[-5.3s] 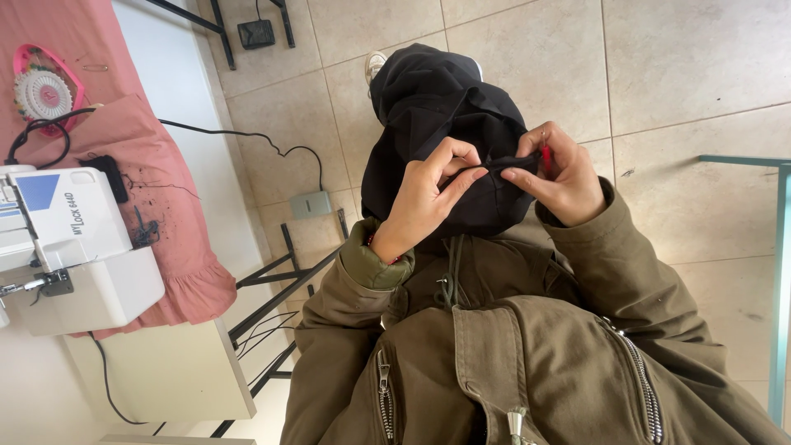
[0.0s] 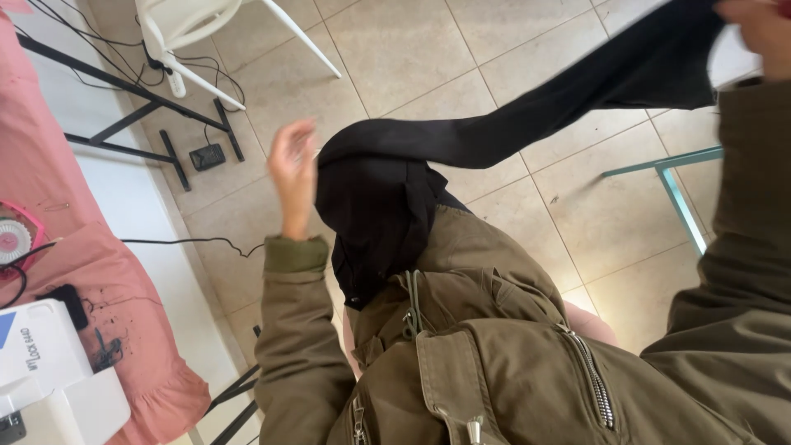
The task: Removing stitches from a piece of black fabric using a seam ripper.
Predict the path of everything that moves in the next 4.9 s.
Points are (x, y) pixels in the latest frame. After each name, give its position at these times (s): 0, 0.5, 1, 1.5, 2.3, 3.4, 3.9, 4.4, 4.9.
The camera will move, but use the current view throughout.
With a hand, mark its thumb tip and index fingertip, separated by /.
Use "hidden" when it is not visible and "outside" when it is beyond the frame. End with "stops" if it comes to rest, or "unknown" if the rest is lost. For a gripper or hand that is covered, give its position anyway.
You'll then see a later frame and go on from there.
black fabric garment: hidden (421, 153) (366, 186) (364, 169) (359, 169) (375, 159) (371, 168) stops
red seam ripper: hidden (526, 125) (560, 144) (457, 173) (436, 172) (381, 182) (443, 191) (448, 227) (441, 228)
left hand: (315, 141)/(311, 125) (436, 61)/(439, 49) (265, 133)/(266, 122) (422, 221)/(413, 206) (393, 215)/(390, 205) (419, 230)/(401, 218) (407, 225)/(400, 226) stops

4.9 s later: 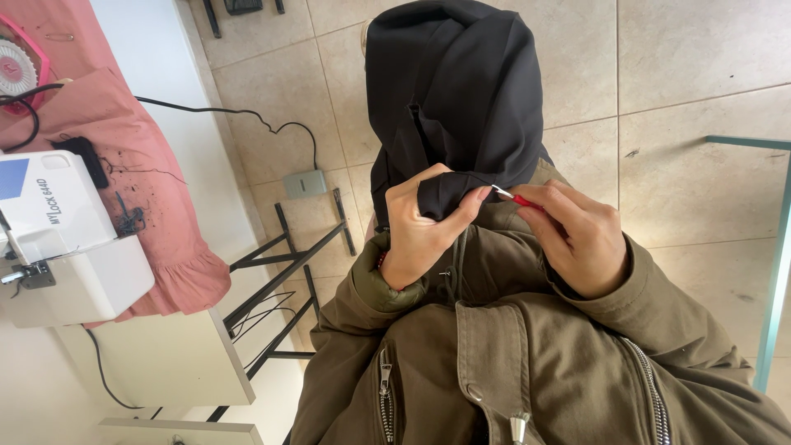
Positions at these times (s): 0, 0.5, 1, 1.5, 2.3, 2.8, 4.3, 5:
red seam ripper: (520, 200) (523, 196) (521, 197) (523, 195) (523, 193) hidden (532, 147) (524, 219)
left hand: (485, 187)/(477, 189) (495, 193)/(488, 188) (484, 187)/(478, 186) (488, 190)/(482, 185) (488, 190)/(481, 186) (477, 189)/(470, 178) (486, 218)/(462, 216) (490, 217)/(472, 212)
right hand: (524, 207)/(520, 190) (525, 204)/(524, 188) (523, 203)/(521, 189) (528, 201)/(524, 189) (527, 197)/(523, 187) (545, 186)/(545, 181) (527, 168)/(517, 147) (525, 230)/(524, 211)

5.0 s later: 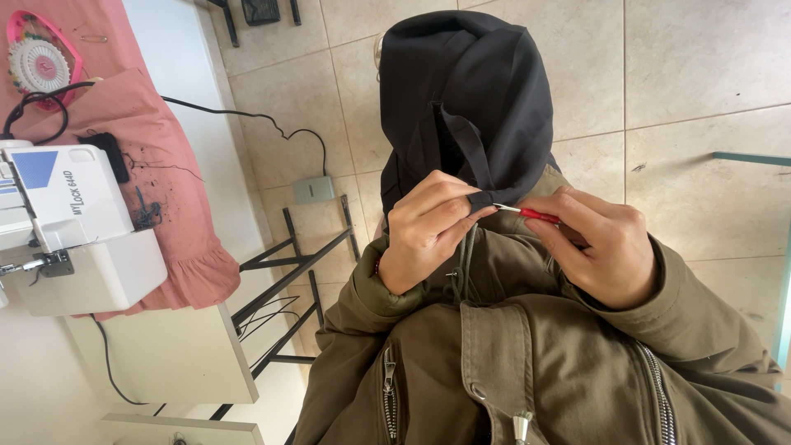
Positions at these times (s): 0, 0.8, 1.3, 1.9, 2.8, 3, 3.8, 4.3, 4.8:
red seam ripper: (529, 214) (527, 217) (526, 220) (525, 225) (525, 171) (550, 165) (551, 158) (496, 146) (535, 201)
left hand: (495, 210)/(478, 204) (501, 218)/(490, 214) (494, 215)/(495, 209) (490, 215)/(492, 214) (496, 213)/(491, 206) (489, 202)/(485, 193) (501, 211)/(488, 211) (503, 212)/(488, 202) (495, 206)/(487, 195)
right hand: (530, 225)/(528, 206) (531, 220)/(526, 213) (533, 228)/(523, 213) (534, 231)/(528, 222) (506, 211)/(498, 176) (515, 194)/(522, 179) (529, 197)/(524, 179) (484, 167)/(476, 159) (544, 208)/(532, 190)

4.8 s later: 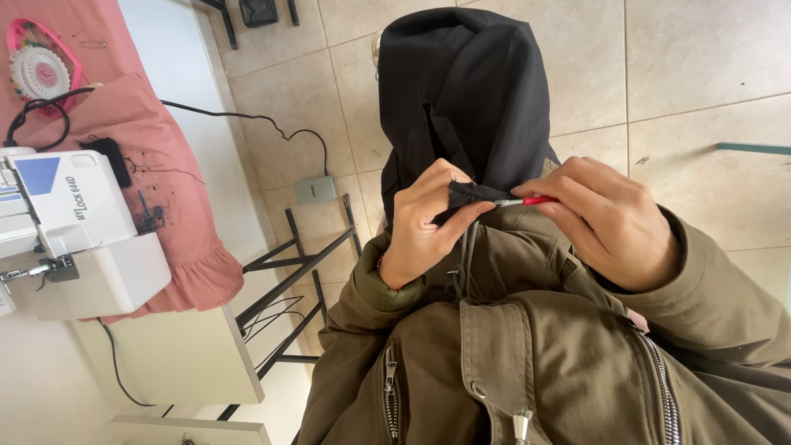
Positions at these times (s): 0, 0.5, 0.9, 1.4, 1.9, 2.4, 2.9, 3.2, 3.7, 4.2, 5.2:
red seam ripper: (531, 200) (540, 199) (537, 200) (531, 202) (531, 206) (535, 210) (536, 213) (520, 231) (522, 151) (570, 127) (550, 182)
left hand: (492, 206)/(483, 195) (492, 209)/(480, 200) (496, 213)/(485, 202) (501, 217)/(490, 206) (511, 218)/(495, 212) (507, 219)/(498, 213) (511, 219)/(501, 212) (519, 240)/(500, 234) (512, 229)/(481, 226) (488, 194)/(483, 185) (511, 221)/(493, 210)
right hand: (540, 207)/(528, 189) (547, 204)/(543, 191) (546, 201)/(542, 194) (538, 205)/(535, 197) (534, 209)/(533, 199) (539, 210)/(541, 200) (539, 215)/(546, 202) (527, 231)/(541, 214) (511, 195)/(494, 150) (533, 139)/(550, 151) (509, 190)/(515, 172)

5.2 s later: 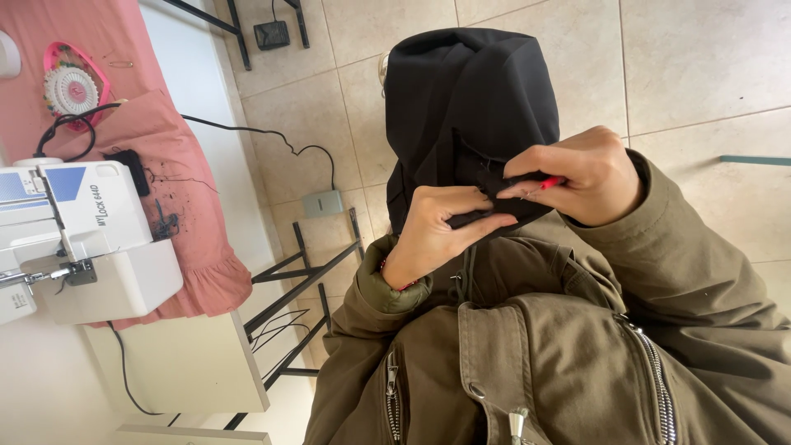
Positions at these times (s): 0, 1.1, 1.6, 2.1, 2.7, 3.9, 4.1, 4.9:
red seam ripper: (549, 183) (545, 203) stops
right hand: (509, 191)/(515, 173) (553, 210)/(547, 194) (553, 209)/(544, 194) (548, 209)/(540, 197) (546, 209)/(538, 200) (547, 212)/(542, 203) stops

